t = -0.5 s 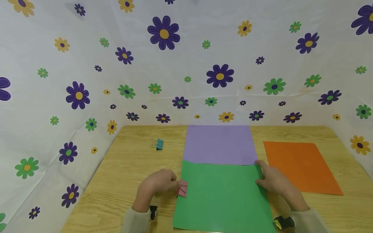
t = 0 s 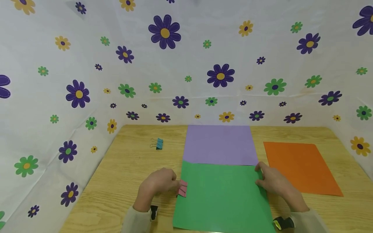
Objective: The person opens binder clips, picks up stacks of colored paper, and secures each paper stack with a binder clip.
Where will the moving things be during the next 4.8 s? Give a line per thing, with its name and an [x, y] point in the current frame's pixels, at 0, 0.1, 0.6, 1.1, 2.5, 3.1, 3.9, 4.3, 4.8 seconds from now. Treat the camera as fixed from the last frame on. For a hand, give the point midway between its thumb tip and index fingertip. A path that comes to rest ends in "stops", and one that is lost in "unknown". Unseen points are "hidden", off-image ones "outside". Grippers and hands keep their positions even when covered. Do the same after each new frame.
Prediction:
left hand: [170, 180] [170, 180] [170, 180] [170, 180] [172, 174] [165, 171] [163, 173] stops
right hand: [245, 172] [245, 173] [245, 173] [246, 173] [244, 172] [244, 172] [227, 143] [222, 139] [221, 141]

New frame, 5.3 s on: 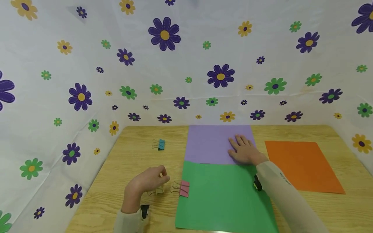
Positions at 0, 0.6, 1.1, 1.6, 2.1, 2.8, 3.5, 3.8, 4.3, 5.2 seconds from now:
yellow binder clip: [159, 190] [159, 190] [159, 190] [159, 190] [159, 190] [159, 190] [156, 188] [155, 189] [156, 184] [161, 163]
left hand: [164, 174] [164, 174] [163, 175] [160, 179] [161, 182] [158, 181] [150, 183] [151, 183] [152, 177] [155, 158]

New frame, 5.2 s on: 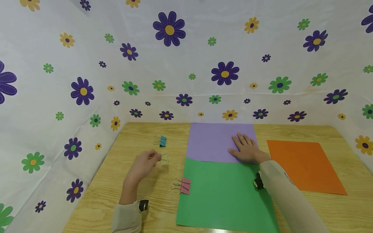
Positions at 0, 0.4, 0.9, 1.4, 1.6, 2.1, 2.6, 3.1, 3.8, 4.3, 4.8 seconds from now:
yellow binder clip: [163, 160] [153, 140] [152, 133] [154, 131] stops
left hand: [157, 155] [148, 143] [151, 136] [154, 135] [154, 136] [155, 136] [156, 137] [154, 137] stops

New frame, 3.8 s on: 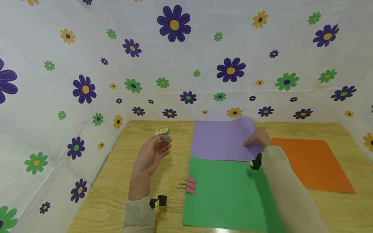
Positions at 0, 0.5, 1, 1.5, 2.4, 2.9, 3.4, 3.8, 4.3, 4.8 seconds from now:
purple paper stack: [227, 140] [228, 141] [228, 141] [229, 140] [229, 139] [230, 138] [233, 131] [240, 126] [251, 124] [256, 125]
yellow binder clip: [162, 131] [159, 131] [160, 132] [161, 132] [163, 133] [162, 133] [162, 133] [163, 134] [166, 132] [171, 136]
left hand: [158, 136] [156, 135] [156, 136] [156, 136] [159, 137] [159, 137] [159, 137] [160, 139] [161, 137] [166, 140]
right hand: [243, 136] [244, 138] [245, 137] [247, 135] [247, 132] [246, 130] [252, 125] [260, 124] [270, 126] [279, 128]

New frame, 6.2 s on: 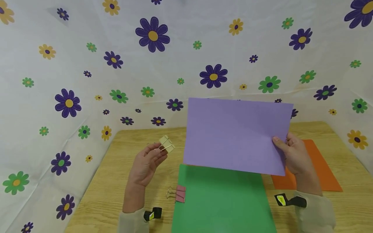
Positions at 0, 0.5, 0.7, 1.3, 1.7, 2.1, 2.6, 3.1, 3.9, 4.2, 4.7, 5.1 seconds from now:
purple paper stack: [237, 135] [237, 139] [235, 142] [233, 144] [233, 144] [233, 144] [231, 146] [229, 147] [227, 145] [224, 144] [224, 137] [224, 136]
yellow binder clip: [167, 144] [166, 144] [169, 146] [171, 147] [172, 148] [174, 149] [176, 151] [177, 151] [177, 149] [175, 147] [181, 137] [187, 135]
left hand: [156, 146] [156, 148] [157, 148] [157, 148] [157, 148] [158, 149] [160, 151] [162, 149] [162, 147] [162, 145] [170, 136] [175, 134]
right hand: [261, 134] [261, 134] [260, 135] [258, 137] [257, 137] [258, 137] [256, 138] [254, 138] [252, 137] [250, 135] [247, 130] [244, 133]

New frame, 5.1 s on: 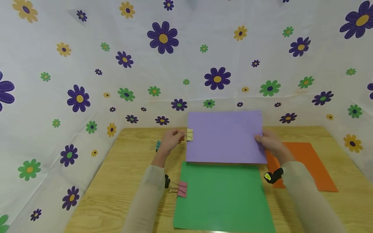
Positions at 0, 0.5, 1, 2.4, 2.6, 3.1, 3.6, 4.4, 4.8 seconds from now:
purple paper stack: [226, 137] [221, 141] [222, 141] [219, 144] stops
yellow binder clip: [190, 135] [188, 138] [189, 140] stops
left hand: [179, 133] [178, 135] [179, 137] [177, 138] [177, 138] [177, 138] [177, 137] [168, 140] [165, 139]
right hand: [245, 134] [241, 138] [242, 141] [240, 140] [240, 138] [239, 139] [239, 139] [245, 144] [247, 143]

